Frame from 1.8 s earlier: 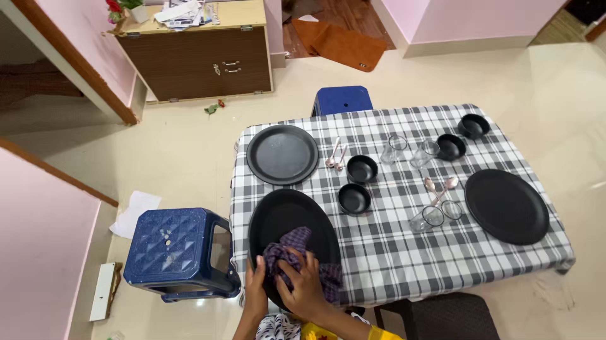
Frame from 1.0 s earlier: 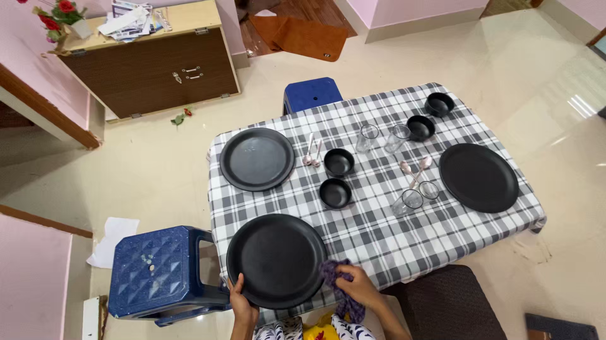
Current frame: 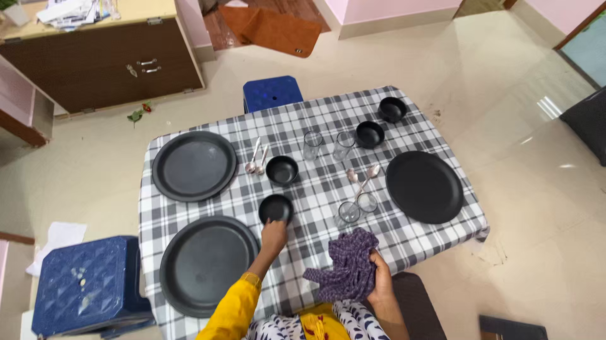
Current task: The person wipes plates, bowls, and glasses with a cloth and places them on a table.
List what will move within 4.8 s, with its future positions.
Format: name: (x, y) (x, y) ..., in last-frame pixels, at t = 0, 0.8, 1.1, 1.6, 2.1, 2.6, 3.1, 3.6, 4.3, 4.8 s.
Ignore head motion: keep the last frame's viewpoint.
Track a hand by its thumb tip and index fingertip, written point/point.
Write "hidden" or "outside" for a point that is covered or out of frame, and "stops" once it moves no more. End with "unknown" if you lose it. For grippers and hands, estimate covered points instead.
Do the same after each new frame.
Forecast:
purple checked cloth: (348, 264) (289, 235) (285, 244) (253, 250) (252, 293) (217, 325) (230, 320) (276, 299) (330, 282) (338, 262)
small black bowl: (276, 210) (286, 261) (260, 243) (234, 267) (208, 289) (169, 310) (188, 300) (207, 284) (208, 276) (215, 273)
left hand: (284, 225)/(285, 224) (288, 256)/(291, 254) (256, 254)/(258, 253) (227, 264)/(239, 256) (169, 268)/(181, 254) (178, 327)/(190, 270) (200, 321)/(202, 264) (190, 279)/(218, 270) (195, 287)/(200, 285) (218, 282)/(192, 287)
right hand: (370, 254)/(361, 244) (283, 234)/(284, 228) (281, 258)/(284, 243) (235, 286)/(238, 266) (259, 274)/(251, 265) (202, 318)/(206, 292) (216, 310)/(220, 285) (266, 294)/(262, 277) (338, 265)/(332, 253) (349, 245)/(340, 236)

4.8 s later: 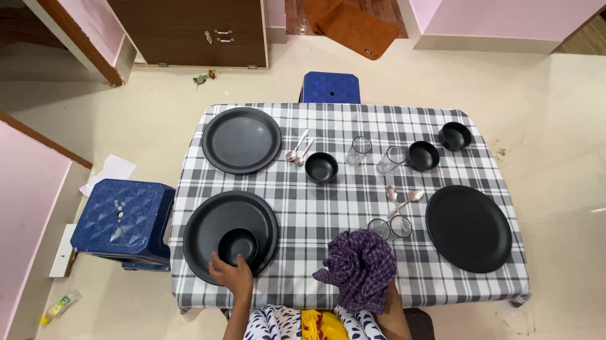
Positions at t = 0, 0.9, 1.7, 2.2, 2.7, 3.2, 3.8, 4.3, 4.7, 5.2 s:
purple checked cloth: (360, 268) (418, 284) (318, 225) (316, 229) (319, 250) (349, 259) (357, 287) (373, 260) (373, 256) (359, 219)
clear drinking glass: (377, 230) (360, 219) (285, 238) (300, 239) (280, 249) (219, 226) (212, 232) (203, 230) stops
left hand: (238, 256)/(214, 254) (366, 232)/(364, 230) (303, 236)/(304, 250) (291, 254)/(307, 248) (280, 275)/(284, 265) (230, 235)/(225, 238) (227, 240)/(220, 242) (286, 154)/(280, 160) (293, 144)/(289, 161) (278, 150)/(277, 149)
right hand: (375, 254)/(368, 242) (436, 278)/(427, 263) (308, 236)/(305, 225) (322, 216)/(312, 211) (314, 235)/(306, 227) (365, 251)/(359, 241) (372, 275)/(368, 265) (389, 252)/(385, 245) (390, 239)/(389, 232) (348, 217)/(351, 202)

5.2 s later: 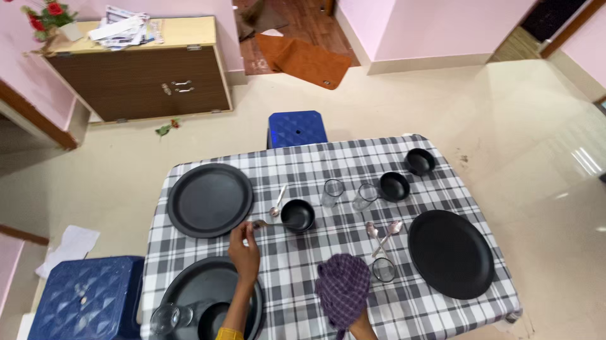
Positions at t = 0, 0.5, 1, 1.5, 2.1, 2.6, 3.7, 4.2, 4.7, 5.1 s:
purple checked cloth: (343, 288) (288, 305) outside (272, 320) (301, 313) (310, 309) (374, 338) outside outside outside
steel spoon: (259, 224) (251, 264) (241, 315) outside (271, 339) (293, 308) (199, 304) stops
left hand: (251, 226)/(250, 224) (262, 303)/(263, 297) (214, 296)/(229, 297) (264, 323)/(270, 336) (292, 333)/(271, 296) (288, 317)/(274, 294) (260, 260)/(232, 259) (363, 309)/(352, 283) outside outside
right hand: (331, 288)/(333, 270) (282, 314)/(287, 299) (269, 338)/(274, 337) (276, 328)/(279, 317) (296, 314)/(296, 310) (306, 292)/(305, 288) (382, 326)/(381, 319) outside outside outside

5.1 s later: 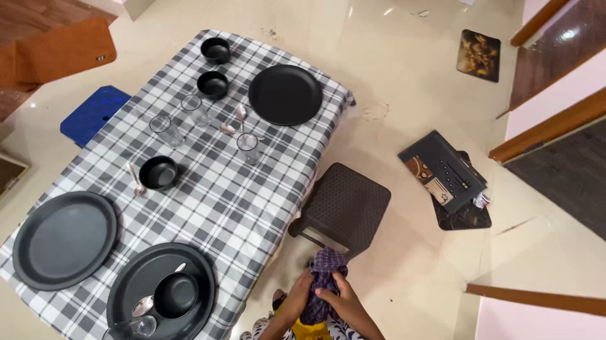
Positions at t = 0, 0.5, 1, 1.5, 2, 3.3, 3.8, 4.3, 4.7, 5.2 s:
purple checked cloth: (325, 281) (424, 304) (525, 312) (462, 215) (439, 143) (335, 27) (298, 28) outside outside outside
large black plate: (285, 94) (285, 94) (285, 94) (285, 94) (285, 94) (285, 94) (272, 95) (270, 109) stops
small black bowl: (215, 50) (215, 50) (215, 50) (215, 50) (215, 50) (215, 50) (215, 50) (200, 32) (182, 57) (183, 69)
small black bowl: (212, 85) (212, 85) (212, 85) (212, 85) (212, 85) (212, 85) (212, 85) (212, 85) (187, 75) (196, 88)
left hand: (308, 275)/(309, 268) (414, 289)/(412, 285) (528, 300)/(523, 294) (454, 204)/(448, 203) (435, 131)/(429, 135) (293, 110)/(297, 131) (295, 112)/(301, 128) (222, 41)/(207, 43) (193, 59)/(188, 76) (196, 79)/(186, 92)
right hand: (319, 285)/(333, 272) (427, 315)/(437, 303) (529, 317)/(532, 307) (471, 220)/(469, 218) (444, 141)/(435, 142) (336, 12)/(323, 19) (293, 15)/(282, 24) outside outside outside

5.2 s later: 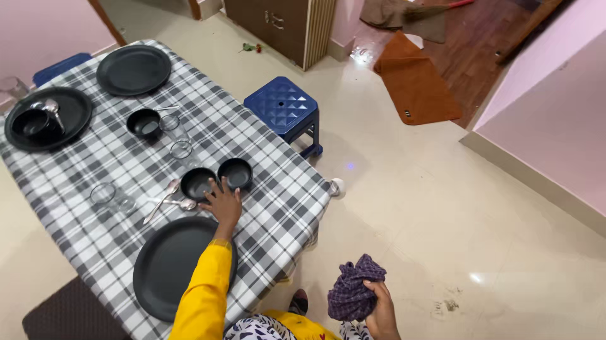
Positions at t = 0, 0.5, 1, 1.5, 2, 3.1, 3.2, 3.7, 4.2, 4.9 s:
purple checked cloth: (355, 289) (304, 280) (246, 295) (159, 308) (139, 296) (147, 322) (150, 312) (246, 299) (184, 254) (201, 276)
large black plate: (183, 269) (186, 275) (179, 299) (200, 301) (161, 294) (135, 288) (146, 278) (193, 273) (166, 272) (160, 258)
small black bowl: (235, 175) (219, 190) stops
small black bowl: (199, 184) (179, 200) stops
left hand: (241, 188)/(223, 177) (163, 309)/(139, 325) (140, 335)/(145, 330) (139, 332)/(150, 308) (110, 338)/(94, 304) outside/(61, 311) (76, 325)/(78, 300) (81, 314)/(88, 293) (98, 318)/(123, 324) (107, 322)/(129, 326)
right hand: (369, 282)/(365, 271) (313, 270)/(308, 257) (258, 278)/(252, 264) outside/(163, 327) (135, 320)/(135, 302) outside/(154, 322) outside/(148, 327) (226, 260)/(224, 237) (201, 266)/(192, 252) (192, 311)/(189, 311)

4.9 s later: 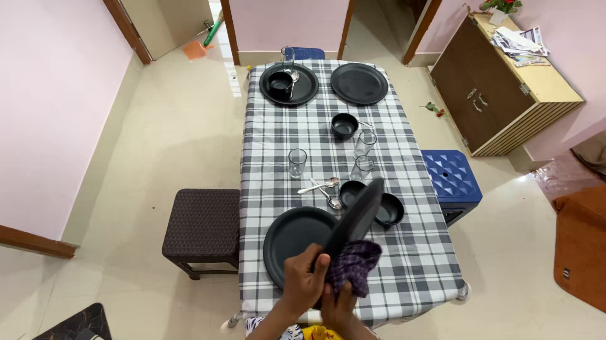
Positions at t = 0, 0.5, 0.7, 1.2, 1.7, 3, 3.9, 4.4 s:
purple checked cloth: (353, 264) (375, 231) (350, 255) (367, 247) (329, 286) (324, 246) (448, 336) (449, 315)
large black plate: (350, 231) (344, 231) (329, 224) (299, 248) (285, 268) (341, 253) (393, 289) (409, 270)
left hand: (324, 251)/(318, 263) (316, 270)/(317, 274) (309, 253)/(308, 260) (248, 247)/(248, 242) (220, 227)/(258, 237) (309, 259)/(314, 249) (360, 263)/(352, 253) (385, 252)/(369, 230)
right hand: (328, 283)/(332, 282) (364, 231)/(376, 225) (315, 277)/(338, 270) (354, 252)/(362, 237) (333, 312)/(331, 296) (314, 273)/(320, 259) (450, 321)/(445, 319) (454, 301)/(465, 301)

